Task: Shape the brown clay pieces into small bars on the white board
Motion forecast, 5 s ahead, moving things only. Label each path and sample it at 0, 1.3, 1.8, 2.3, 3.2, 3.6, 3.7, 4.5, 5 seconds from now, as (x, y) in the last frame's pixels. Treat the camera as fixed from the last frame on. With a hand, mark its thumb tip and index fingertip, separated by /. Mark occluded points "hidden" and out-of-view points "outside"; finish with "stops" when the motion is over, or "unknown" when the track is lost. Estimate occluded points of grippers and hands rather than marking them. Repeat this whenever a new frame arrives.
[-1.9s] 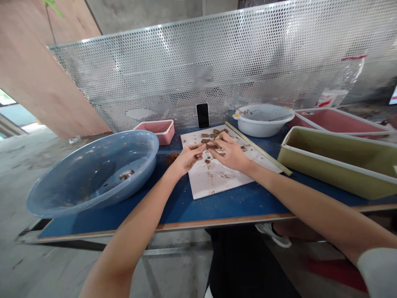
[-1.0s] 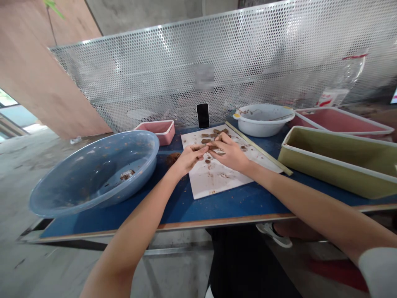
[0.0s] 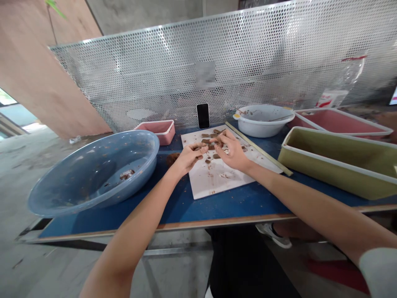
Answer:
right hand: (214, 146)/(211, 143) (209, 150)/(207, 148) (212, 146)/(213, 153) (210, 147)/(211, 150) (209, 148)/(210, 151) stops

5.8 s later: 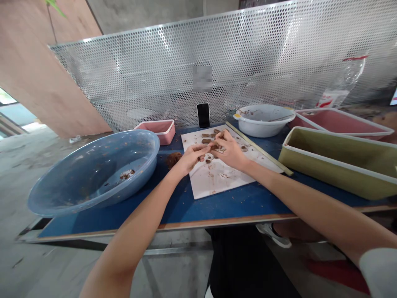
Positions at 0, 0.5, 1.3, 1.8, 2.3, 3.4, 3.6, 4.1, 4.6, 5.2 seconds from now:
left hand: (213, 149)/(210, 151) (210, 144)/(207, 151) (211, 145)/(206, 151) (204, 145)/(206, 147) (204, 148)/(206, 148) (202, 150)/(206, 149) stops
right hand: (209, 149)/(209, 147) (210, 148)/(209, 145) (211, 147)/(209, 145) (226, 146)/(226, 147) (226, 151)/(226, 152) stops

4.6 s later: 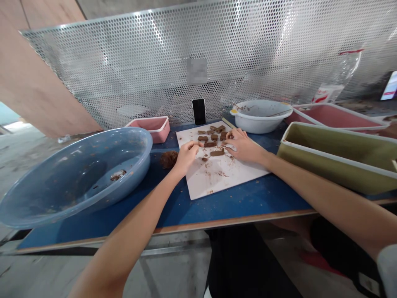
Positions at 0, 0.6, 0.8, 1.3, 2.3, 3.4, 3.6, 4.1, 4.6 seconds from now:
left hand: (198, 148)/(202, 148) (197, 149)/(202, 149) (198, 150)/(203, 150) (202, 147)/(194, 159) (201, 154)/(198, 159) (207, 161)/(205, 160) (206, 155)/(204, 154) (216, 151)/(206, 137) (218, 152)/(210, 156)
right hand: (225, 148)/(222, 147) (225, 148)/(223, 148) (225, 149)/(222, 148) (225, 146)/(223, 146) (225, 144)/(222, 144) (224, 145)/(222, 144) (224, 144)/(222, 144) (213, 156)/(210, 153) (213, 154)/(212, 155)

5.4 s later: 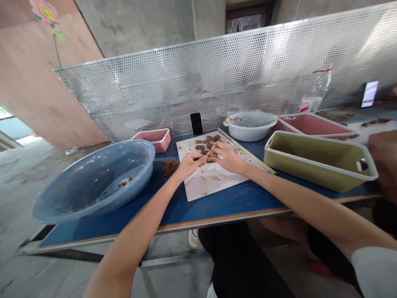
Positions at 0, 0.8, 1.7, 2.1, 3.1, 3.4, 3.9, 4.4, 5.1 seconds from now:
right hand: (209, 156)/(208, 157) (214, 150)/(217, 157) (214, 151)/(214, 152) (218, 147)/(216, 152) (215, 148)/(219, 153) (214, 152)/(216, 152) (214, 150)/(218, 155) (213, 154)/(216, 153) (214, 151)/(215, 154)

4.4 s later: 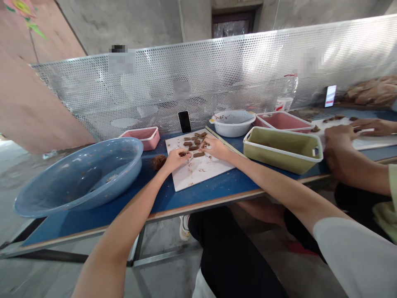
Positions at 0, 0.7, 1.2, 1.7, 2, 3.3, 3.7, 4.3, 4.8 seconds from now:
left hand: (192, 155)/(190, 156) (192, 154)/(190, 157) (192, 153)/(189, 156) (191, 153)/(189, 157) (192, 155)/(190, 156) (192, 156)/(191, 158) (193, 157)/(194, 159) (192, 158)/(195, 157) (189, 128)/(196, 126)
right hand: (199, 149)/(202, 149) (200, 146)/(201, 149) (203, 140)/(203, 146) (209, 132)/(210, 139) (206, 134)/(210, 137) (213, 158)/(209, 155) unknown

